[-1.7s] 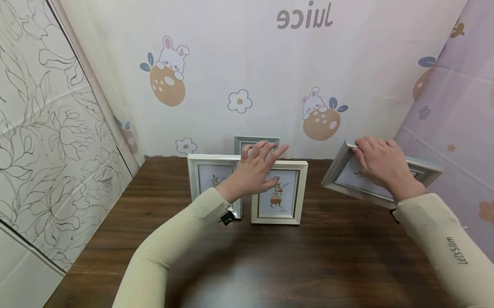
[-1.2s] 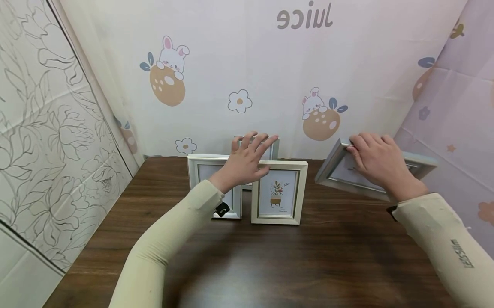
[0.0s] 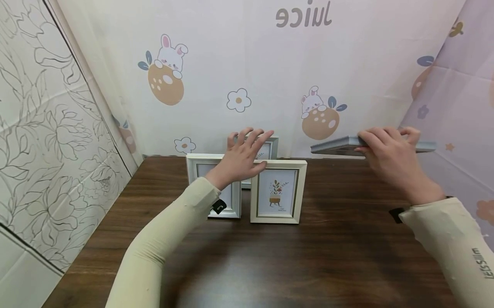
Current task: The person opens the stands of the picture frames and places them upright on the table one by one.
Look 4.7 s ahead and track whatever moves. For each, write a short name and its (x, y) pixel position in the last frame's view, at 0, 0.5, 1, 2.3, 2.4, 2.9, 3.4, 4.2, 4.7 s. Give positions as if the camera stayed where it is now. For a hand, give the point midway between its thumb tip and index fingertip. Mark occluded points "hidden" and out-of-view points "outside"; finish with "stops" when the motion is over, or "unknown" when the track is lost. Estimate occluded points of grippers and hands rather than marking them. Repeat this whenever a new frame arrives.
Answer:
gray picture frame: (370, 147) (348, 143) (334, 142) (298, 163) (295, 164) (288, 169) stops
right hand: (368, 140) (365, 144) (357, 154) (330, 180) (328, 182) (327, 189) (326, 191) (330, 190) (330, 189)

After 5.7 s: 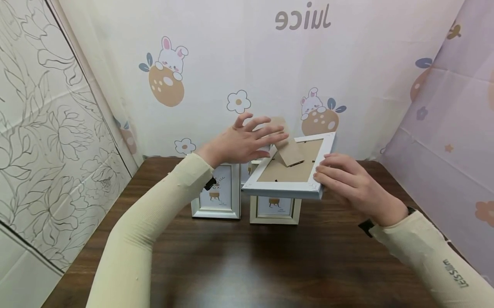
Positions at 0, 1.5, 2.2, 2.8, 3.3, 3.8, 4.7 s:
gray picture frame: (292, 165) (326, 151) (333, 152) (341, 164) (349, 173) (350, 181) (337, 196)
left hand: (287, 147) (276, 153) (291, 155) (305, 150) (317, 151) (324, 158) (323, 167)
right hand: (328, 184) (353, 152) (364, 149) (375, 147) (388, 151) (390, 156) (380, 169)

